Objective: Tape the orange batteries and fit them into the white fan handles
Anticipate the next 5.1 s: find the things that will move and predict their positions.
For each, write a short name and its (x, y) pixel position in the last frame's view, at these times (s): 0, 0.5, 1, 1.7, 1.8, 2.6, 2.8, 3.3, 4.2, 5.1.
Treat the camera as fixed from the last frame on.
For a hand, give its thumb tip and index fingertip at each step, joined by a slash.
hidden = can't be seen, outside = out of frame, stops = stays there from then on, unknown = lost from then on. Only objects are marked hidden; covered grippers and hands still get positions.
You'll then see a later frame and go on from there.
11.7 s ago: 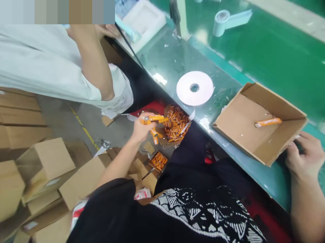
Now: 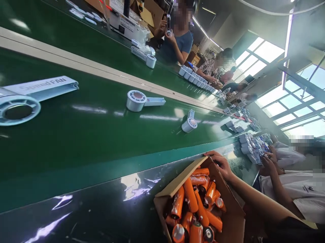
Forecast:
handful of orange batteries: hidden hidden outside outside (218, 205) hidden hidden hidden hidden hidden
orange battery: hidden hidden hidden outside outside outside (221, 234) (263, 191) outside (280, 141)
right hand: (211, 164)/(206, 164) (211, 164)/(206, 165) (218, 165)/(214, 164) (217, 166)/(213, 167) (217, 166)/(212, 168) (234, 186)/(228, 184) outside/(219, 234) (269, 196)/(262, 176) outside/(292, 241) (295, 148)/(273, 131)

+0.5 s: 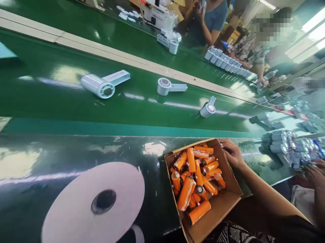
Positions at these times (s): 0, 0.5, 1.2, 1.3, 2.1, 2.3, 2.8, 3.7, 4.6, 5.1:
white tape roll: (96, 204) (96, 204) (96, 204) (96, 204) (96, 204) (96, 204) (104, 200) outside outside (78, 231)
handful of orange batteries: hidden outside (237, 238) (211, 172) hidden hidden hidden hidden hidden hidden
orange battery: hidden hidden (210, 206) (210, 206) (210, 206) (217, 203) (267, 179) (280, 228) (304, 131) (271, 153)
white fan with open handle: (208, 108) (208, 108) (208, 108) (208, 108) (208, 108) (208, 108) (208, 108) (208, 108) (208, 108) (233, 111)
right hand: (220, 148)/(216, 149) (227, 150)/(223, 149) (226, 151)/(222, 151) (226, 151)/(221, 152) (240, 172)/(234, 168) (220, 221)/(214, 202) (273, 185)/(272, 167) outside/(275, 219) outside/(314, 125) (279, 157)/(277, 150)

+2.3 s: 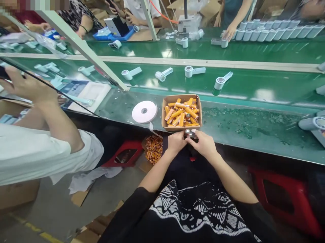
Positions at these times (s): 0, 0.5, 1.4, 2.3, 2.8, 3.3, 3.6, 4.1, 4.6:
white tape roll: (144, 111) (143, 111) (155, 116) (131, 105) (136, 111) stops
orange battery: (190, 134) (211, 108) (190, 114) (270, 71) (274, 115) (262, 86) (251, 88) hidden hidden
white fan with open handle: (222, 81) (222, 81) (222, 81) (222, 81) (242, 81) (239, 91) (242, 89) (247, 84) (228, 78)
left hand: (186, 134)/(184, 134) (149, 124)/(148, 119) (158, 130)/(162, 118) (148, 115)/(139, 108) (243, 84)/(237, 78) (233, 93)/(234, 93) (238, 88)/(240, 88) unknown
right hand: (186, 139)/(189, 133) (210, 108)/(215, 99) (188, 123)/(188, 110) (267, 68)/(275, 61) (270, 114)/(282, 112) (262, 84)/(267, 81) (251, 89)/(248, 89) (242, 83)/(245, 86) (228, 85)/(229, 87)

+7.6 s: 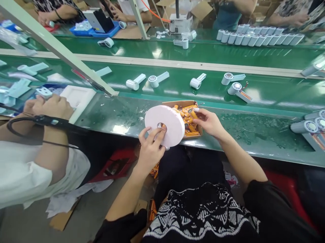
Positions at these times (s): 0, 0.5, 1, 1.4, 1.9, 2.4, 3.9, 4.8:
white tape roll: (165, 126) (167, 128) (187, 144) (138, 125) (135, 123) stops
orange battery: (194, 115) (195, 126) (241, 105) (271, 118) (279, 116) (277, 115) (267, 100) hidden
white fan with open handle: (232, 78) (232, 78) (232, 78) (232, 78) (244, 80) (230, 96) (238, 96) (244, 96)
left hand: (158, 143)/(166, 131) (156, 143)/(171, 131) (189, 159)/(189, 147) (146, 124)/(142, 115) (243, 87)/(242, 84) (218, 99)/(221, 101) (234, 96)/(233, 97) (239, 95)/(242, 93)
right hand: (190, 122)/(191, 114) (190, 135)/(194, 132) (236, 105)/(236, 103) (259, 124)/(272, 121) (263, 136)/(270, 133) (260, 133)/(266, 131) (241, 118)/(244, 112) (238, 105)/(238, 103)

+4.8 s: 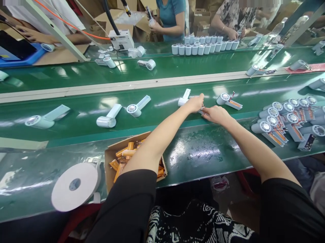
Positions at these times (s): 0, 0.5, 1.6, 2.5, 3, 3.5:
white tape roll: (75, 186) (75, 186) (75, 186) (82, 196) (87, 204) (99, 204)
orange battery: hidden hidden hidden (140, 174) (126, 183) (149, 177)
white fan with open handle: (202, 110) (208, 98) (180, 146) stops
white fan with open handle: (184, 99) (184, 99) (191, 154) (189, 160) stops
left hand: (201, 105)/(203, 102) (177, 96)/(176, 89) (118, 169)/(120, 159) unknown
right hand: (202, 115)/(203, 112) (212, 106)/(215, 105) (200, 161)/(197, 155) (129, 198)/(139, 185) (119, 201)/(129, 187) (131, 187)/(146, 160)

